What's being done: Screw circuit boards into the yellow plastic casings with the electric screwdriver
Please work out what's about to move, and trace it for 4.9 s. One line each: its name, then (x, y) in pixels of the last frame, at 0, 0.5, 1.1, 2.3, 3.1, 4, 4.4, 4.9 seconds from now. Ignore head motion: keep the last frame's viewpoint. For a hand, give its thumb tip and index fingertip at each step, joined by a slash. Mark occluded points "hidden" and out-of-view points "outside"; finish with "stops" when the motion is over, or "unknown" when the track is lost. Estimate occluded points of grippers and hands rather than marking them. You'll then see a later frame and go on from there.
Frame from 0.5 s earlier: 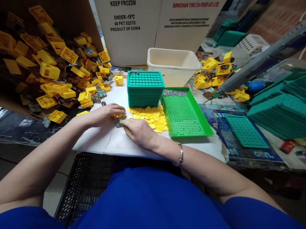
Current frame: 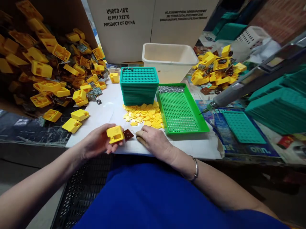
yellow plastic casing: (115, 134) (118, 135) (135, 137) (137, 139) (131, 134) (135, 132) (136, 136) (136, 131)
small wired circuit board: (128, 134) (131, 132) (135, 127) hidden (146, 135) (140, 142) (138, 139) (141, 136)
left hand: (120, 125)/(127, 134) (114, 132)/(119, 131) (141, 146)/(137, 131) (139, 145)/(141, 133) (138, 134)/(133, 127) (139, 135)/(139, 127) (139, 136)/(141, 128) (136, 136)/(139, 124)
right hand: (138, 137)/(138, 137) (143, 136)/(142, 136) (142, 135)/(139, 136) (144, 138)/(136, 130) (145, 135)/(141, 131) (142, 144)/(140, 141) (141, 141)/(136, 134) (140, 136)/(132, 130)

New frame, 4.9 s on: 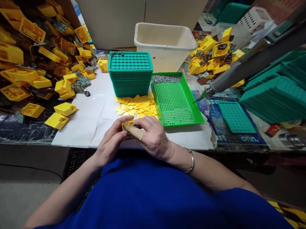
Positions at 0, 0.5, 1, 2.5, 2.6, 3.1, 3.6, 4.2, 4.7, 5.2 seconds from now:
grey electric screwdriver: (253, 62) (253, 62) (275, 29) (259, 52) (256, 51) (234, 39) (268, 61) stops
yellow plastic casing: (127, 126) (135, 129) (151, 129) (151, 128) (151, 129) (152, 129) (129, 127) (125, 124) (119, 126) (127, 127)
small wired circuit board: (133, 131) (135, 129) (151, 129) (151, 128) (151, 129) (152, 129) hidden hidden hidden hidden
left hand: (128, 131)/(132, 118) (134, 128)/(138, 120) (151, 127)/(154, 121) (150, 127)/(155, 121) (150, 127)/(155, 121) (153, 128)/(155, 123) (132, 120)/(134, 121) (123, 117)/(126, 117) (129, 131)/(121, 116) (135, 134)/(129, 119)
right hand: (132, 131)/(123, 125) (261, 72)/(235, 58) (207, 68)/(199, 74) (166, 102)/(165, 84) unknown

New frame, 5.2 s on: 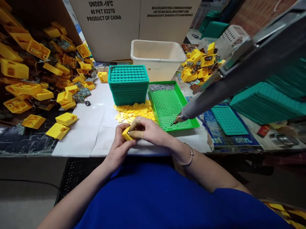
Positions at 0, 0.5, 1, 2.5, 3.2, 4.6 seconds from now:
yellow plastic casing: (128, 134) (109, 121) (84, 131) (115, 139) (115, 133) (109, 142)
left hand: (136, 141)/(129, 126) (111, 129)/(115, 120) (80, 124)/(82, 121) (117, 133)/(119, 131) (117, 136)/(113, 127) (112, 137)/(113, 134)
right hand: (129, 134)/(130, 133) (127, 130)/(123, 129) (112, 131)/(112, 133) (117, 86)/(113, 84) (110, 107)/(110, 110) (122, 123)/(117, 120)

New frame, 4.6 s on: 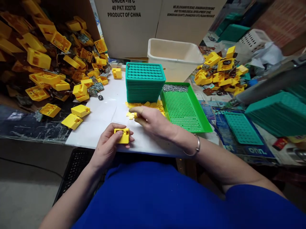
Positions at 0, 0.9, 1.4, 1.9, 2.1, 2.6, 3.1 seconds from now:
grey electric screwdriver: (273, 84) (273, 84) (273, 84) (273, 84) outside (280, 65) (273, 68)
yellow plastic casing: (122, 135) (143, 130) (143, 133) (152, 134) (164, 137) (171, 133) (171, 133)
small yellow battery cover: (133, 115) (145, 130) (142, 132) (146, 131) (157, 133) (163, 131) (162, 130)
left hand: (125, 131)/(125, 128) (143, 133)/(144, 124) (144, 137)/(146, 131) (155, 133)/(151, 131) (167, 134)/(163, 134) (173, 132)/(168, 134) (172, 131)/(167, 132)
right hand: (134, 119)/(129, 116) (145, 130)/(143, 127) (141, 134)/(143, 131) outside/(291, 63) (279, 56)/(257, 60) (227, 81)/(207, 91) (220, 84)/(196, 90)

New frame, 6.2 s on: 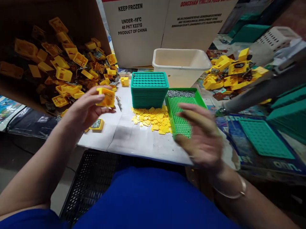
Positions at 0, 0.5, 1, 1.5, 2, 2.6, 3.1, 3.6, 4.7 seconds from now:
yellow plastic casing: (106, 97) (132, 126) (132, 133) (134, 141) (143, 145) (151, 140) (149, 139) (147, 138) (147, 134)
small wired circuit board: (119, 103) (143, 129) (144, 133) (144, 133) (145, 129) (159, 127) (161, 131) (164, 136) hidden
left hand: (109, 97)/(113, 92) (138, 132)/(134, 121) (131, 148)/(138, 134) (132, 146)/(134, 137) (146, 152)/(144, 138) (157, 150)/(157, 135) (155, 144)/(151, 134) (154, 139)/(150, 132) (151, 137)/(150, 129)
right hand: (163, 139)/(168, 112) (156, 136)/(151, 129) (154, 149)/(152, 145) (156, 148)/(156, 149) (154, 140)/(153, 142) (153, 142)/(155, 141) (161, 143)/(155, 135) (161, 140)/(157, 131) (158, 151)/(146, 144)

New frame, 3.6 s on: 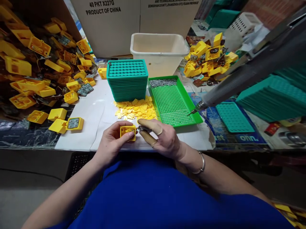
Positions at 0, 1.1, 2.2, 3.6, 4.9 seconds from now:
small wired circuit board: (143, 129) hidden (133, 134) (133, 131) (131, 130)
left hand: (135, 133)/(132, 126) (133, 131)/(132, 123) (133, 129)/(132, 122) (129, 132)/(136, 123) (133, 135)/(138, 123)
right hand: (143, 133)/(137, 124) (140, 144)/(128, 139) (137, 137)/(135, 135) (135, 130)/(131, 128) (131, 130)/(135, 128)

